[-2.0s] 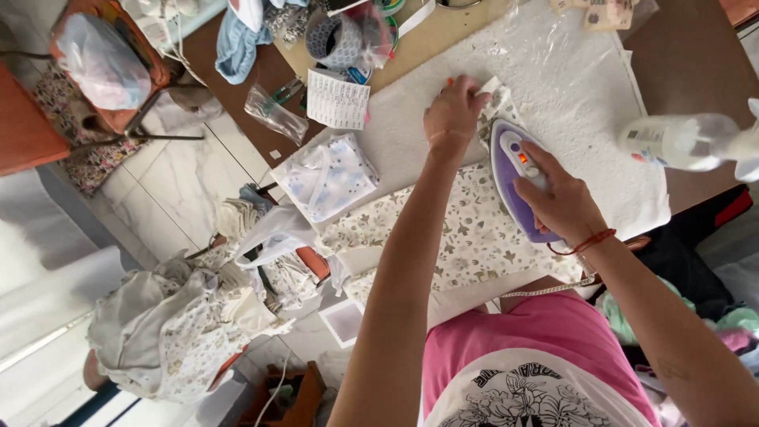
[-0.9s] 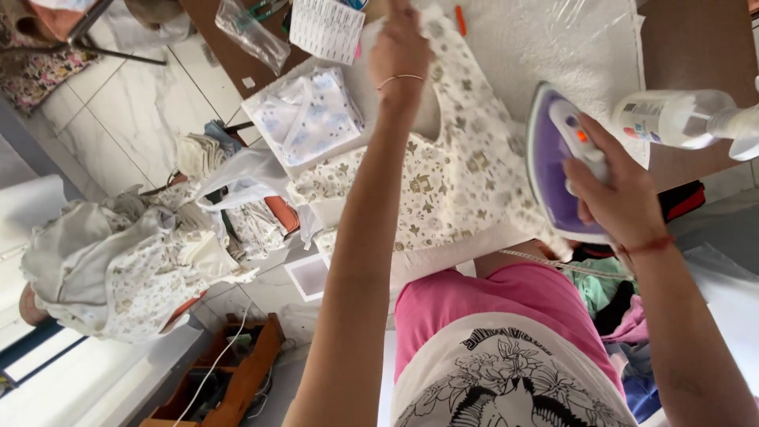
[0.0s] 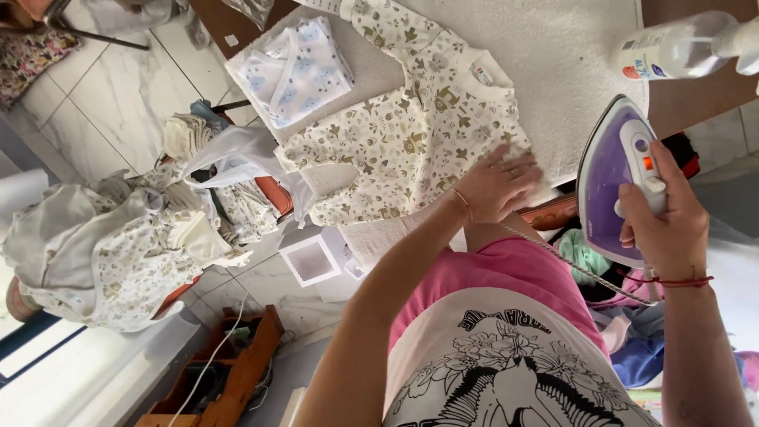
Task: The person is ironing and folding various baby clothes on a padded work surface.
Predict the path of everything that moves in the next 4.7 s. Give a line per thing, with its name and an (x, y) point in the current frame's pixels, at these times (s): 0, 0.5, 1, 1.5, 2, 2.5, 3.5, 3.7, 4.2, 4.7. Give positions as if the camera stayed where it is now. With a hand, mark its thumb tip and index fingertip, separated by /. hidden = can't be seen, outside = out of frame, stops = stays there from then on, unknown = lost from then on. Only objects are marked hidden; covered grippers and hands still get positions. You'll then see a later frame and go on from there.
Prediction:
purple and white steam iron: (624, 180) (596, 186) (513, 191) (528, 203) (576, 193) (557, 148) (482, 235) (482, 235) (521, 183) (361, 216)
leaf-print baby romper with legs: (415, 136) (410, 139) (410, 139) (404, 146) (413, 143) (413, 136) (354, 169) (397, 187) (408, 177) (386, 190)
left hand: (533, 200)/(543, 183) (512, 234)/(532, 220) (436, 237)/(444, 234) (393, 235)/(400, 229) (320, 192)/(321, 183) (303, 153)/(288, 140) (229, 274)/(241, 283) (308, 259)/(315, 263) (451, 201)/(453, 198) (452, 253)/(470, 238)
right hand: (624, 191)/(649, 145) (589, 200)/(585, 156) (519, 210)/(483, 199) (533, 202)/(499, 179) (583, 181)/(566, 143) (601, 107)/(616, 62) (523, 144)/(522, 152) (550, 177)/(541, 193) (594, 131)/(624, 112) (438, 164)/(435, 131)

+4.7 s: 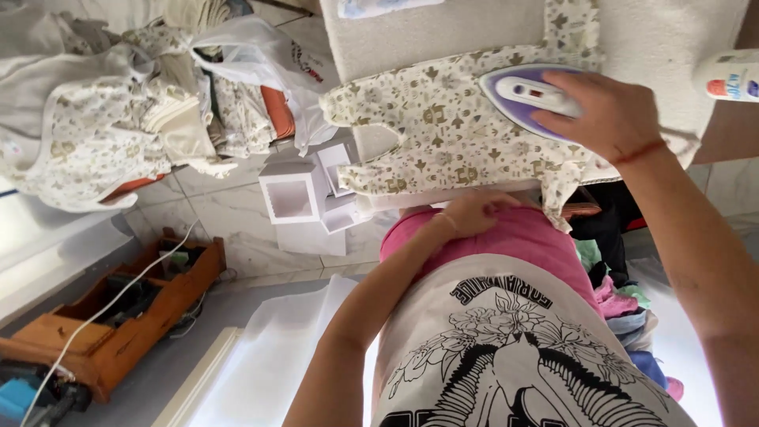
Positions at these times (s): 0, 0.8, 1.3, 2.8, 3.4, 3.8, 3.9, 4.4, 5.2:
purple and white steam iron: (546, 102) (428, 168) (389, 188) (597, 77) (672, 123) stops
leaf-print baby romper with legs: (463, 125) (446, 111) (476, 114) (473, 118) (492, 117) (496, 124) (498, 128) (500, 116) (501, 114)
left hand: (494, 215)/(518, 205) (337, 185)/(342, 189) (340, 189)/(340, 193) (330, 106)/(337, 119) (344, 165)/(338, 163) (361, 189)/(357, 197) (364, 190)/(359, 201) (357, 173)/(336, 173) (510, 150)/(500, 136)
right hand: (538, 111)/(547, 74) (447, 169)/(439, 143) (396, 208)/(383, 181) (607, 57)/(625, 41) (692, 100)/(712, 85) (635, 123)/(672, 109) (560, 151)/(584, 149) (620, 97)/(631, 92) (600, 148)/(584, 146)

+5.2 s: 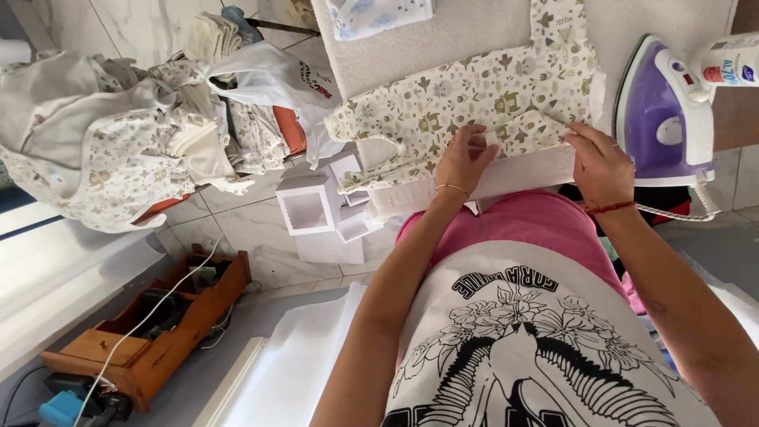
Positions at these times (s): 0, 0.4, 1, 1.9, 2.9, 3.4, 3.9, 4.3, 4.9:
leaf-print baby romper with legs: (480, 113) (472, 106) (459, 106) (439, 129) (433, 126) (415, 143) (381, 159) (409, 139) (475, 118)
left hand: (493, 147)/(482, 134) (441, 159)/(431, 166) (345, 112)/(333, 95) (530, 138)/(518, 99) (403, 155)/(363, 136) (345, 182)/(350, 190) (401, 179)/(403, 185) (401, 161)/(396, 151) (523, 143)/(503, 127)
right hand: (581, 137)/(565, 137) (513, 158)/(508, 144) (558, 14)/(568, 6) (551, 112)/(545, 108) (474, 100)/(470, 88) (325, 147)/(315, 132) (403, 151)/(396, 149) (416, 138)/(412, 119) (516, 104)/(514, 86)

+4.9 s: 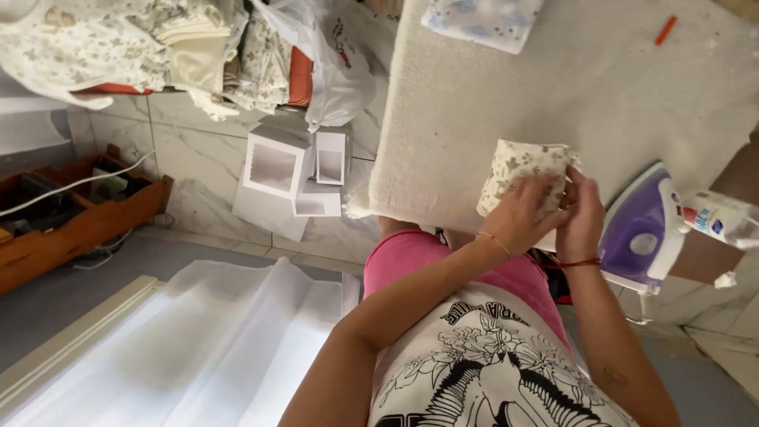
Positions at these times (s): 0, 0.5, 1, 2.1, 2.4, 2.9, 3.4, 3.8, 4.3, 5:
leaf-print baby romper with legs: (528, 176) (552, 183) (533, 144) (512, 151) outside outside (483, 19) stops
leaf-print wrap baby bodysuit: hidden hidden hidden hidden hidden hidden outside outside (308, 219) (544, 203)
left hand: (556, 216)/(546, 195) (547, 199)/(559, 163) (541, 193)/(543, 186) (496, 144)/(477, 154) outside (355, 72)/(341, 51) outside/(10, 30) outside (237, 306)/(190, 294) (464, 162)/(458, 97)
right hand: (567, 181)/(567, 164) (568, 197)/(580, 177) (602, 156)/(591, 133) (531, 138)/(543, 145) outside/(567, 3) (451, 7)/outside (349, 104)/(358, 70) (277, 124)/(278, 90) (414, 183)/(435, 142) (650, 206)/(670, 202)

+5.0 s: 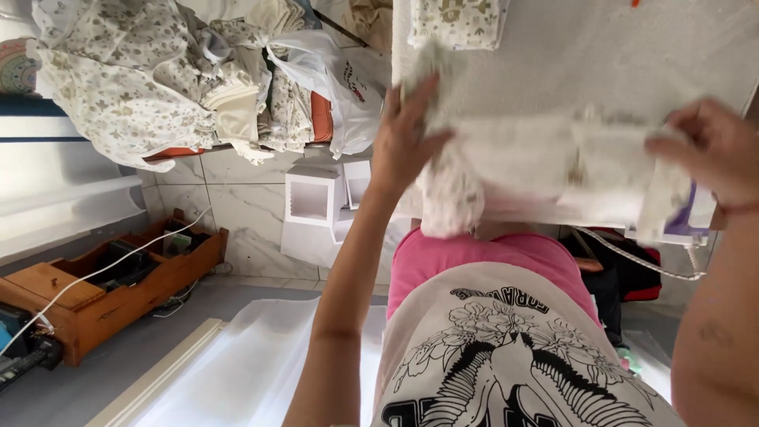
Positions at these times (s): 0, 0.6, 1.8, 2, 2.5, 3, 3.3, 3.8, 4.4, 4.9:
purple and white steam iron: (685, 216) (665, 179) (506, 138) (482, 172) (527, 174) (656, 194) (673, 198) (673, 194) (670, 178) (670, 178)
leaf-print wrap baby bodysuit: (540, 160) (538, 117) (499, 115) (507, 111) (511, 114) (518, 120) (518, 120) (518, 120) (502, 119) (500, 123)
left hand: (453, 135)/(431, 80) (441, 164)/(442, 162) (358, 112)/(345, 113) (377, 158)/(360, 163) (464, 200)/(459, 210) (481, 177)/(473, 185) (490, 125)/(497, 121) (630, 112)/(605, 113) (457, 148)/(456, 121) (539, 163)/(544, 152)
right hand: (648, 142)/(667, 134) (674, 188)/(704, 173) (508, 136)/(525, 99) (479, 178)/(473, 146) (534, 167)/(538, 132) (678, 188)/(703, 161) (694, 192)/(720, 167) (697, 187)/(719, 160) (684, 175)/(732, 145) (585, 90)/(588, 56)

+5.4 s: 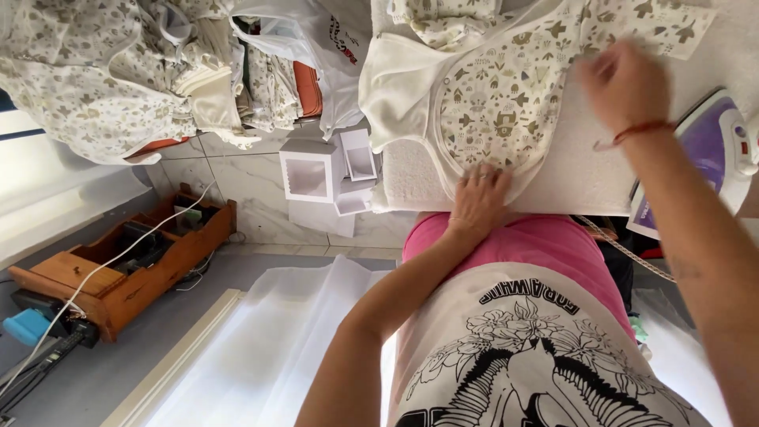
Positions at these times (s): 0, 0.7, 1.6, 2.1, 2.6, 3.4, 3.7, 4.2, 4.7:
leaf-print wrap baby bodysuit: (496, 97) (502, 124) (513, 113) (514, 117) (518, 116) (497, 121) (533, 113) (526, 122) (520, 114)
left hand: (501, 202)/(506, 172) (467, 112)/(484, 89) (486, 35)/(475, 26) (470, 21)/(464, 26) (364, 134)/(359, 128) (379, 126)/(380, 135) (476, 169)/(468, 165) (459, 70)/(468, 61) (461, 42)/(443, 42)
right hand: (577, 59)/(591, 73) (500, 90)/(487, 79) (662, 173)/(674, 174) outside unknown

